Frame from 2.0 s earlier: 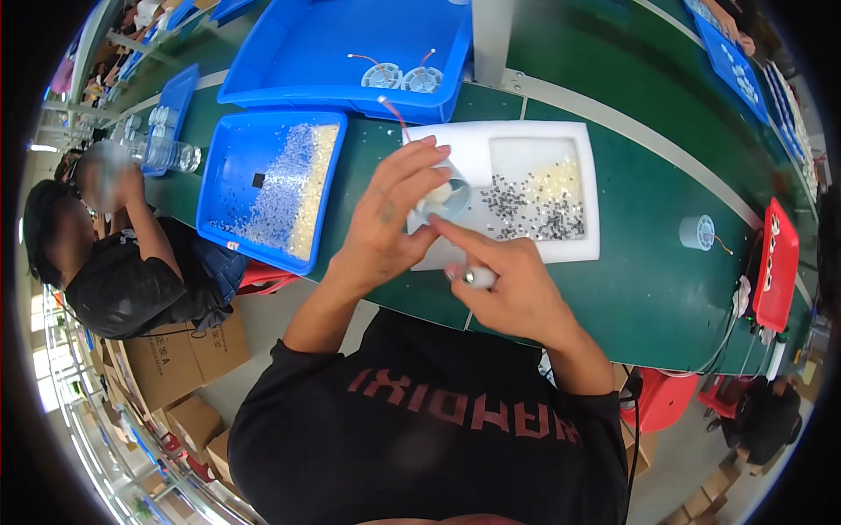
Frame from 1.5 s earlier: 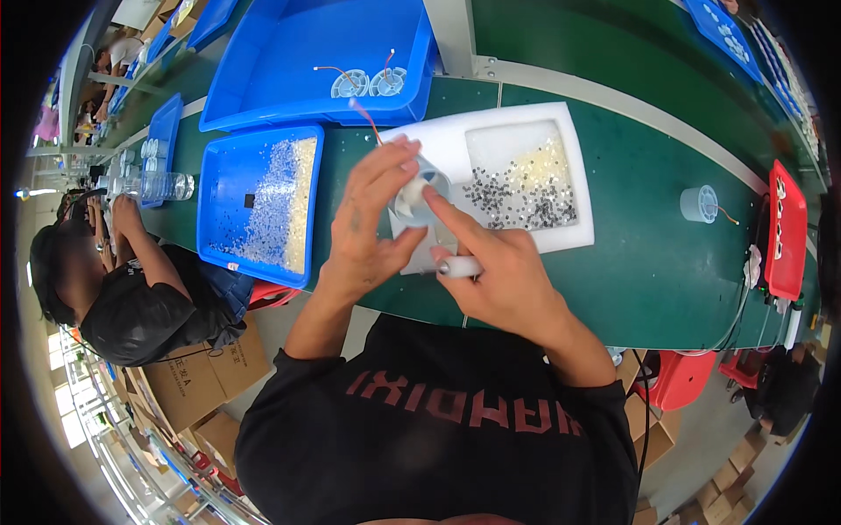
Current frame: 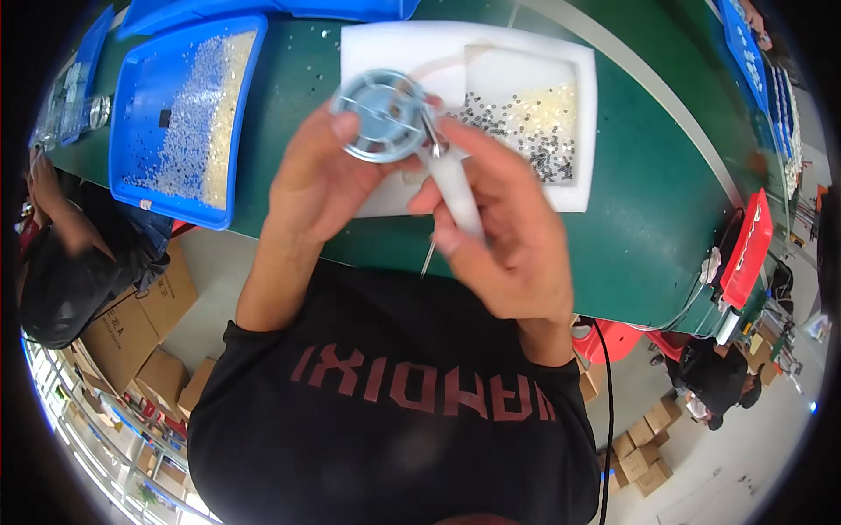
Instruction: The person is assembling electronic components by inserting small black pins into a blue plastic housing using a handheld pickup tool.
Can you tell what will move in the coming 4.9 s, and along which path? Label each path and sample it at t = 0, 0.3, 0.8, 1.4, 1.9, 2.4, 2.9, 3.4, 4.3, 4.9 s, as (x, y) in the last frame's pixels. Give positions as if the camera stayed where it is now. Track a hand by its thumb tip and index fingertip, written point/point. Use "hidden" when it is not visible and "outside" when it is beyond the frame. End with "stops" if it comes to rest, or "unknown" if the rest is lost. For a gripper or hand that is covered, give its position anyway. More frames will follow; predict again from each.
white pickup tool: (453, 188) (524, 184) (494, 199) (491, 197) (484, 217) (499, 223) (475, 221) (531, 201) (514, 195) (499, 182)
light blue fan housing: (381, 115) (297, 110) (310, 112) (307, 110) stops
left hand: (340, 118)/(404, 80) (241, 118)/(317, 68) (238, 118)/(324, 72) unknown
right hand: (456, 208)/(462, 138) (492, 210)/(497, 142) (458, 190)/(464, 170) (456, 189)/(461, 169) (479, 217)/(458, 184) (485, 222)/(469, 187) (473, 227)/(463, 204) (492, 187)/(519, 173) (480, 178)/(503, 166) (468, 165)/(495, 148)

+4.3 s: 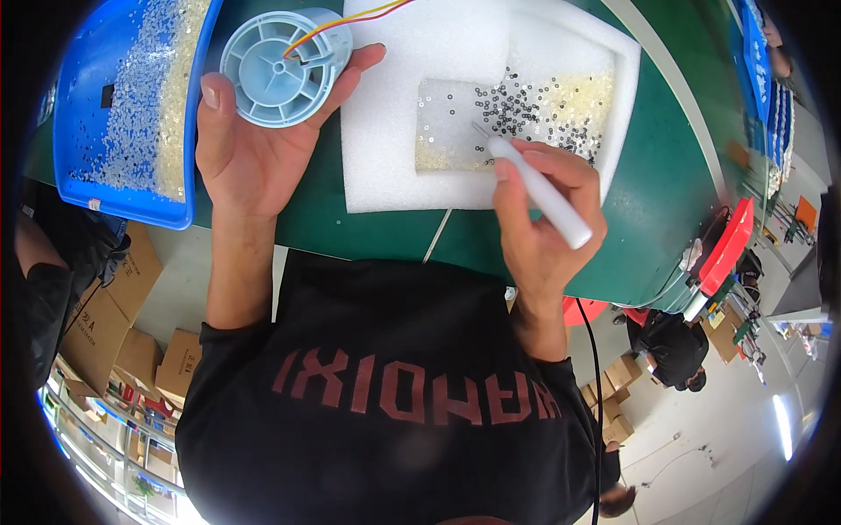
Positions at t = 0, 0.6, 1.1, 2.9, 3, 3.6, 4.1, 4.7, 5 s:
white pickup tool: (539, 192) (526, 177) (502, 178) (434, 186) (403, 179) (402, 168) (450, 219) (455, 238) (460, 255)
light blue fan housing: (284, 67) (289, 66) (292, 65) (366, 100) (353, 100) (297, 46) (432, 101) (444, 88) (438, 98)
right hand: (499, 165)/(531, 158) (489, 151)/(527, 138) (492, 183)/(515, 155) (449, 173)/(424, 155) (437, 165)/(392, 164) (419, 177)/(466, 94) (444, 225)/(442, 128) (446, 241)/(479, 138) (416, 248)/(476, 128)

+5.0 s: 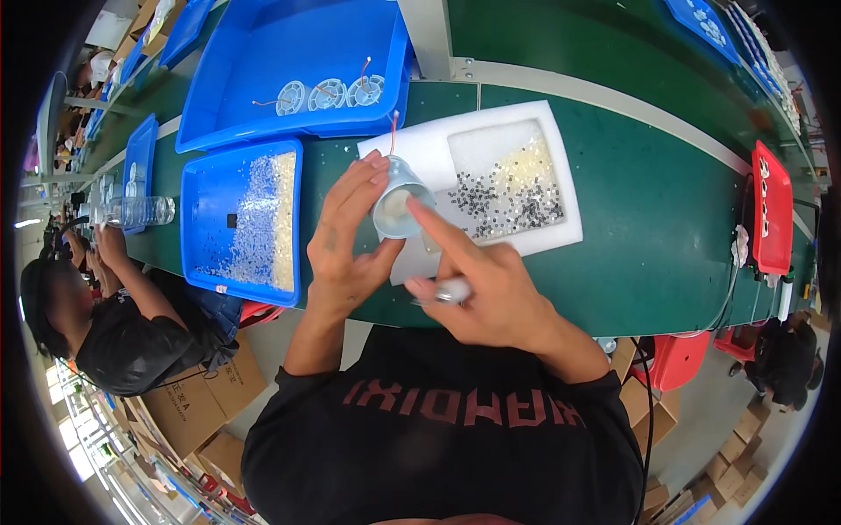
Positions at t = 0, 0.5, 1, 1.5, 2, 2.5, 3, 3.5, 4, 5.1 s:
white pickup tool: (448, 291) (507, 264) (623, 256) (600, 274) stops
light blue fan housing: (401, 205) (299, 144) hidden hidden hidden hidden hidden hidden hidden hidden
light blue fan housing: hidden hidden hidden hidden hidden (567, 361) (611, 382) (623, 222) (606, 188) (606, 188)
light blue fan housing: hidden hidden hidden hidden hidden (573, 374) (617, 397) (647, 231) (580, 116) (623, 205)
left hand: (397, 222)/(385, 177) (308, 157)/(276, 107) (260, 64)/(254, 83) (243, 32)/(241, 40) (207, 6)/(201, 5) outside/(284, 12) (626, 240)/(636, 193) (630, 224)/(658, 201) (600, 123)/(593, 100) (600, 209)/(619, 176)
right hand: (416, 288)/(406, 210) (480, 278)/(472, 241) (612, 271)/(634, 247) (616, 357)/(626, 364) (567, 362)/(573, 372) (564, 370)/(576, 372) (601, 394)/(612, 399) (631, 268)/(662, 245) (570, 387)/(575, 391) (552, 401)/(552, 404)

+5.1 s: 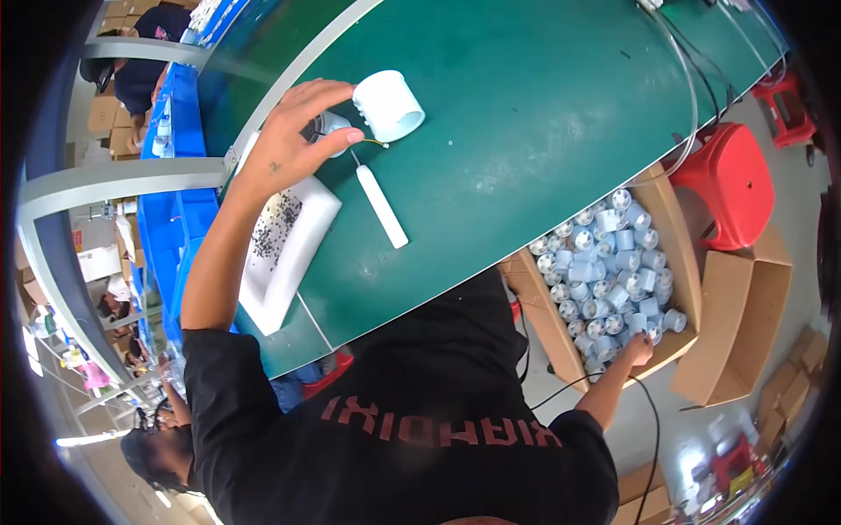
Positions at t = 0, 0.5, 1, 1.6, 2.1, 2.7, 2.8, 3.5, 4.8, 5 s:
light blue fan housing: (389, 105) (405, 54) (390, 80) (373, 115) stops
light blue fan housing: hidden (694, 284) (366, 143) (336, 46) (341, 81) stops
light blue fan housing: hidden (727, 285) (418, 16) outside (370, 3) (372, 33) (378, 32) (352, 47) stops
light blue fan housing: hidden hidden hidden hidden hidden hidden hidden hidden (663, 232) (533, 138)
light blue fan housing: hidden hidden hidden hidden hidden hidden hidden hidden (708, 264) (625, 118)
left hand: (357, 138)/(355, 90) (405, 115)/(414, 57) (431, 71)/outside (382, 12)/outside (368, 24)/outside (376, 28)/(354, 28) (369, 32)/(353, 29) (364, 32)/(363, 19) (490, 90)/outside (637, 205)/outside
right hand: (642, 335)/(647, 337) (704, 299)/(713, 289) (472, 105)/(468, 72) (377, 36)/(382, 18) (371, 29)/(397, 18) (368, 67)/(405, 51) (363, 74)/(394, 55) (592, 239)/(606, 244) (680, 255)/(690, 260) (576, 187)/(616, 178)

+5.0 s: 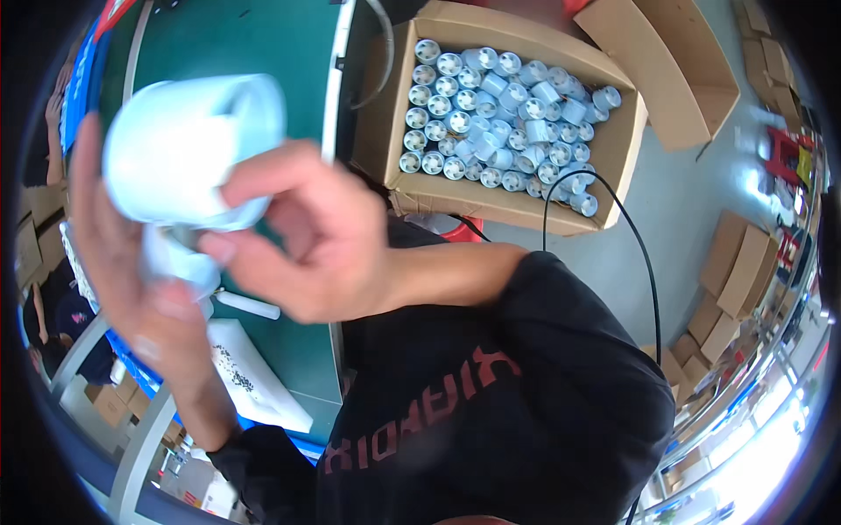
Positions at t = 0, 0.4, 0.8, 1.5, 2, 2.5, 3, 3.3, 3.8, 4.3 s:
light blue fan housing: (180, 260) (160, 270) (164, 251) (208, 275) stops
light blue fan housing: (193, 151) (170, 199) (203, 224) (203, 231) stops
light blue fan housing: hidden hidden hidden hidden hidden hidden hidden hidden (324, 230) (154, 160)
light blue fan housing: hidden hidden hidden hidden hidden hidden hidden hidden (349, 104) (173, 144)
left hand: (167, 297)/(95, 151) (179, 253)/(125, 166) (207, 253)/(164, 211) (251, 273)/(130, 235) (243, 323)/(179, 274) (234, 335)/(184, 295) (230, 346)/(187, 307) (229, 338)/(184, 296) (200, 271)/(198, 141) (161, 170)/(139, 142)
right hand: (225, 244)/(227, 202) (212, 262)/(195, 241) (453, 113)/(457, 95) (527, 115)/(541, 114) (491, 101)/(514, 92) (465, 104)/(502, 98) (491, 101)/(503, 95) (496, 100)/(506, 98) (349, 171)/(354, 142) (147, 149)/(172, 108)

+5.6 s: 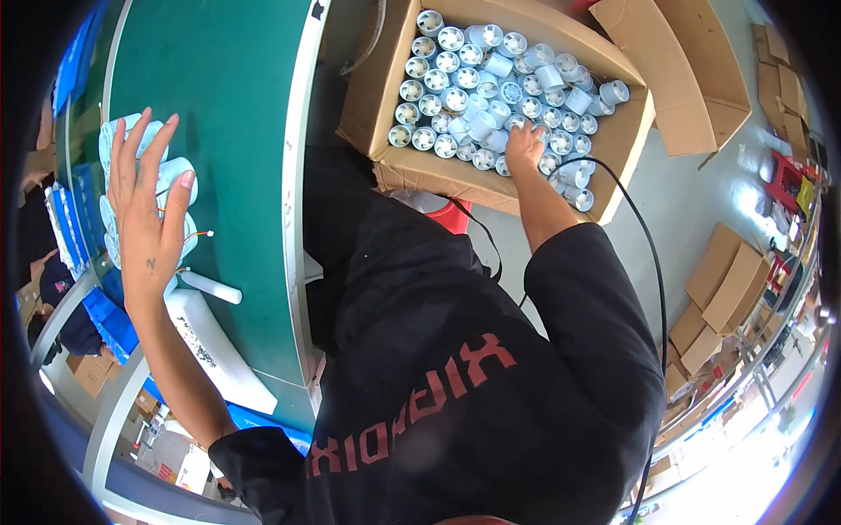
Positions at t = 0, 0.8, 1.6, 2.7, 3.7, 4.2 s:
light blue fan housing: hidden (532, 148) (112, 104) (164, 91) (166, 119) hidden
pair of light blue fan housings: hidden hidden hidden hidden (489, 132) (221, 63)
left hand: (179, 171)/(172, 122) (173, 182)/(154, 124) unknown
right hand: (516, 138)/(516, 134) (541, 138)/(541, 137) (142, 37)/(130, 41) (473, 119)/(485, 102) (477, 121)/(491, 123) (232, 27)/(255, 1)

